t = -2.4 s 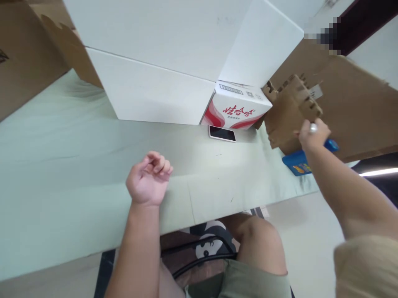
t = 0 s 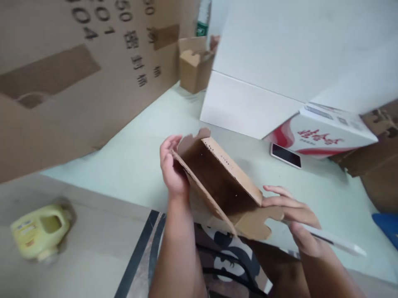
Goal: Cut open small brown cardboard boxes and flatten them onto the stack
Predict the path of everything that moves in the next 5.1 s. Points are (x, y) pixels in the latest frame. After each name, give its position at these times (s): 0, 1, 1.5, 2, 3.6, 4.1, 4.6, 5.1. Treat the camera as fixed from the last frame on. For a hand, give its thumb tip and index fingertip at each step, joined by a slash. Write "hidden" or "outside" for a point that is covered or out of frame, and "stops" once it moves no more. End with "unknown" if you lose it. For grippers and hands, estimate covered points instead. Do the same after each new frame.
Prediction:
white utility knife: (326, 238) (374, 265) (313, 211) (319, 205) (301, 202) (306, 200) stops
small brown cardboard box: (221, 184) (355, 191) (329, 187) (319, 176) (277, 158) (291, 162) (290, 169) (291, 164)
left hand: (167, 150)/(175, 139) (260, 164)/(265, 165) unknown
right hand: (290, 225)/(267, 221) (327, 238)/(327, 241) (299, 205)/(297, 193) (299, 200)/(306, 188) (286, 189)/(287, 185) (288, 189)/(299, 185) unknown

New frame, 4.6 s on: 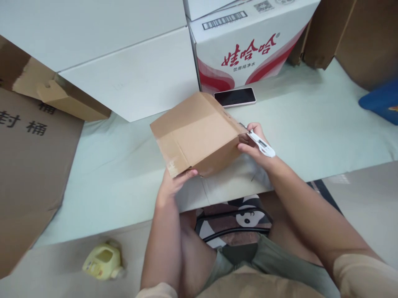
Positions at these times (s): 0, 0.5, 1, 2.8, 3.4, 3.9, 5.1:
white utility knife: (256, 145) (258, 145) (263, 144) (285, 135) (335, 75) outside (31, 84)
small brown cardboard box: (199, 135) (197, 128) (198, 130) (184, 132) (250, 72) outside hidden
left hand: (198, 171)/(191, 158) (190, 157)/(187, 167) (198, 165)/(194, 156) (142, 144)/(149, 135) (143, 150)/(151, 149) (139, 151)/(148, 151) (76, 190)/(91, 186)

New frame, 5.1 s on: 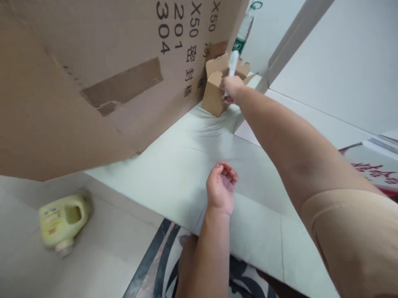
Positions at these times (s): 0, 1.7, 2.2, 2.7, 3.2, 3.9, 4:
white utility knife: (232, 70) outside (369, 270) outside outside outside outside
small brown cardboard box: (221, 87) (319, 231) (312, 196) (333, 226) (355, 231) stops
left hand: (222, 165)/(225, 169) (310, 195)/(310, 189) unknown
right hand: (219, 82)/(217, 83) outside (356, 243)/(347, 234) (393, 266)/(381, 247) outside outside outside

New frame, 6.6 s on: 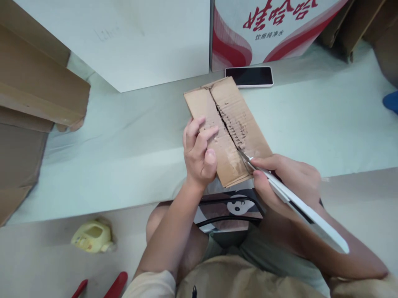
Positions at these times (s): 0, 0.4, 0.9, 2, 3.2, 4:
white utility knife: (294, 203) (321, 205) (324, 211) (338, 219) (252, 157) (273, 143)
small brown cardboard box: (228, 131) (230, 131) (230, 131) (231, 130) (194, 112) (209, 120)
left hand: (212, 152)/(218, 130) (213, 152)/(219, 131) (214, 152)/(218, 130) (213, 152)/(216, 128) (172, 146)/(171, 141) (195, 155)/(189, 137)
right hand: (258, 169)/(251, 169) (269, 173)/(260, 174) (272, 173)/(265, 178) (284, 186)/(279, 192) (235, 154)/(241, 145) (244, 148)/(268, 131)

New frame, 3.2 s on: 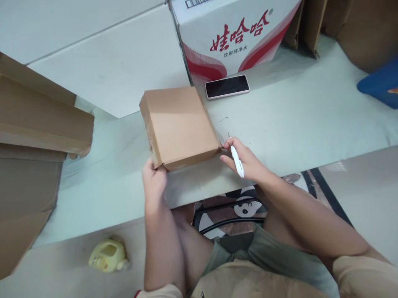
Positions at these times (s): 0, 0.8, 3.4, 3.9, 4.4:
white utility knife: (236, 160) (252, 144) (312, 145) (334, 106) (357, 67)
small brown cardboard box: (180, 127) (192, 133) (192, 147) (251, 70) outside
left hand: (165, 160)/(165, 155) (179, 166)/(176, 150) (103, 163)/(116, 154) (116, 160)/(128, 155) (107, 158)/(120, 156)
right hand: (220, 158)/(226, 150) (227, 152)/(247, 134) (274, 134)/(272, 143) unknown

